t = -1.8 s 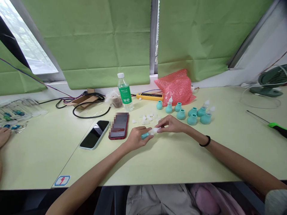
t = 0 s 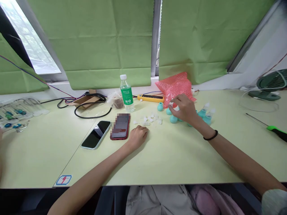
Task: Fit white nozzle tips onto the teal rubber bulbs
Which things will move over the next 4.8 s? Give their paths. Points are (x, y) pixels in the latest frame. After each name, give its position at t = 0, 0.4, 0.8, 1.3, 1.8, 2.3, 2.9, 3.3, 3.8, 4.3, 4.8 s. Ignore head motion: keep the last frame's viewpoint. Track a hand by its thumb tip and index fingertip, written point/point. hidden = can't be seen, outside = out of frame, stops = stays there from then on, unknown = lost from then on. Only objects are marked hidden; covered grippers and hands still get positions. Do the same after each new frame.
clear plastic nozzle base: hidden hidden hidden hidden hidden hidden (157, 128) (153, 128) (153, 131) (153, 132) (152, 133)
left hand: (146, 133)/(148, 133) (149, 135)/(151, 135) (147, 132)/(151, 128) (148, 132)/(151, 131) (149, 133)/(152, 126) (146, 131)/(149, 130) (146, 132)/(149, 130) (149, 130)/(151, 131) (150, 129)/(152, 128) (151, 129)/(151, 131) (152, 130)/(151, 130)
right hand: (170, 106)/(170, 103) (158, 126)/(154, 125) (154, 132)/(150, 131) (151, 130)/(147, 124) (153, 128)/(154, 122) (152, 132)/(148, 131) (157, 133)/(154, 126) (158, 127)/(153, 125) (155, 132)/(151, 128) (154, 136)/(151, 131) (154, 136)/(151, 129)

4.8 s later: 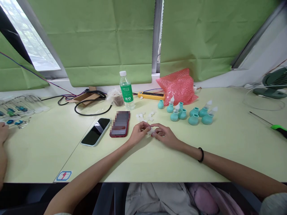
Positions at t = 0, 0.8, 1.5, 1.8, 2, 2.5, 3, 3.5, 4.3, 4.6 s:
teal rubber bulb: (193, 120) (193, 120) (193, 120) (193, 120) (193, 120) (193, 120) (193, 118) (189, 122) (161, 131) (161, 132)
left hand: (151, 128)/(151, 128) (151, 128)/(151, 130) (152, 128)/(153, 131) (152, 129)/(150, 132) (151, 127)/(154, 129) (152, 129)/(150, 129) (152, 127)/(153, 121) (150, 125)/(153, 126) (152, 128)/(153, 128) (153, 131)/(155, 130)
right hand: (154, 134)/(150, 127) (154, 133)/(151, 130) (154, 136)/(153, 132) (154, 136)/(153, 131) (155, 135)/(154, 130) (164, 129)/(164, 123) (192, 122)/(193, 112) (187, 125)/(187, 119) (159, 131)/(159, 131) (161, 131)/(161, 132)

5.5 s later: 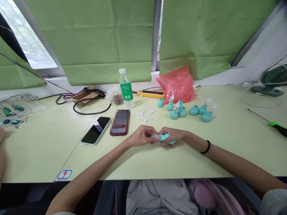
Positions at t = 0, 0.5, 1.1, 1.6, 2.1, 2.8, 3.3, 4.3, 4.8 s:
teal rubber bulb: (165, 138) (168, 138) (166, 130) (163, 129) (163, 130) (161, 131) (163, 136) (160, 138) (190, 120)
clear plastic nozzle base: (156, 137) (159, 137) (161, 125) (157, 127) (155, 127) (155, 127) (155, 129) (155, 128) (192, 114)
white nozzle tip: hidden hidden (142, 120) (152, 124) (151, 124) (151, 124) (152, 125) (153, 123) (192, 108)
left hand: (160, 142)/(160, 139) (161, 140)/(162, 136) (143, 129)/(150, 127) (148, 123)/(149, 119) (150, 124)/(151, 120) (150, 124)/(151, 123) (150, 124)/(151, 124) (150, 122)/(155, 123) (148, 126)/(152, 122)
right hand: (163, 147)/(162, 145) (163, 144)/(165, 144) (159, 130)/(160, 132) (158, 131)/(160, 132) (157, 133)/(160, 134) (156, 132)/(159, 134) (153, 134)/(158, 136) (154, 130)/(153, 134) (189, 116)/(192, 117)

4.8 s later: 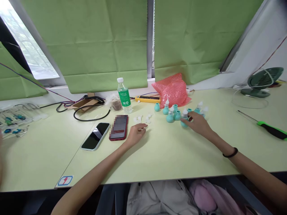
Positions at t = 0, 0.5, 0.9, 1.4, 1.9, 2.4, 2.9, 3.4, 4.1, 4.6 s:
clear plastic nozzle base: (185, 116) (193, 116) stops
white nozzle tip: (185, 112) (195, 112) stops
clear plastic nozzle base: hidden hidden hidden (149, 121) (150, 126) (151, 127) stops
left hand: (145, 129)/(149, 126) (151, 136)/(156, 133) (146, 134)/(152, 134) (146, 129)/(147, 128) (148, 127)/(149, 125) (149, 127)/(149, 124) (149, 128)/(148, 124) (148, 127)/(148, 123) (148, 129)/(150, 126) (149, 132)/(151, 127)
right hand: (183, 119)/(186, 120) (190, 118)/(194, 109) (172, 124)/(170, 119) (149, 122)/(148, 120) (153, 126)/(150, 126) (153, 125)/(151, 126) (153, 126)/(150, 125) (153, 125)/(150, 125) (153, 125)/(151, 127) (153, 125)/(152, 127)

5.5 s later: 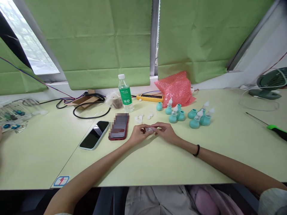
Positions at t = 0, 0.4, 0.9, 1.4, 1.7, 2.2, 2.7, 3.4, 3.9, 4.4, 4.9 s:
teal rubber bulb: (181, 116) (181, 116) (181, 116) (181, 116) (181, 116) (193, 94) (159, 130) (162, 133) (161, 134) (163, 137) (167, 143)
clear plastic nozzle base: (151, 130) (151, 130) (151, 128) (149, 127) (150, 129) (149, 127) (150, 126) (153, 130) (154, 132) (155, 135) (158, 142)
left hand: (153, 131)/(153, 128) (153, 132)/(153, 129) (153, 130)/(152, 125) (152, 130)/(151, 122) (153, 131)/(153, 127) (152, 130)/(150, 126) (150, 127)/(151, 125) (153, 130)/(155, 130) (156, 133)/(155, 135) (158, 138)/(158, 138) (162, 147)/(162, 144)
right hand: (154, 130)/(150, 127) (154, 129)/(150, 127) (154, 127)/(151, 125) (183, 102)/(181, 99) (185, 116)/(181, 109) (196, 95)/(196, 91) (159, 135)/(155, 125) (159, 134)/(157, 132) (159, 134)/(159, 135) (158, 139)/(163, 142) (164, 153)/(166, 151)

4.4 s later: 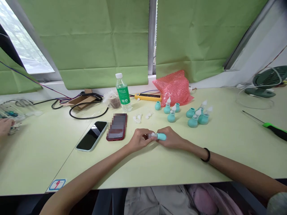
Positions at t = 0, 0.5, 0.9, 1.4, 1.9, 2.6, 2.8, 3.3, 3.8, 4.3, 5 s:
teal rubber bulb: (161, 137) (166, 143) (161, 135) (162, 134) (162, 133) (161, 134) (161, 134) (159, 136) (159, 136) (163, 141) (159, 135)
clear plastic nozzle base: (153, 136) (157, 143) (154, 133) (155, 130) (156, 129) (153, 132) (153, 132) (151, 132) (152, 133) (153, 134) (152, 130)
white nozzle tip: (139, 117) (139, 117) (139, 117) hidden hidden (148, 130) (148, 129) (148, 130) (148, 130) (149, 131) (148, 128)
left hand: (156, 138)/(157, 138) (160, 147)/(161, 144) (150, 131)/(152, 124) (142, 125)/(144, 117) (142, 121)/(146, 121) (147, 129)/(148, 125) (147, 130)/(147, 127) (145, 129)/(146, 128) (146, 129)/(147, 129) (147, 130)/(149, 130) (146, 128)/(150, 128)
right hand: (157, 139)/(161, 142) (163, 154)/(165, 151) (155, 139)/(156, 137) (154, 135)/(154, 134) (155, 134)/(155, 132) (156, 135)/(153, 131) (155, 135)/(152, 132) (154, 136)/(152, 133) (152, 137)/(152, 138) stops

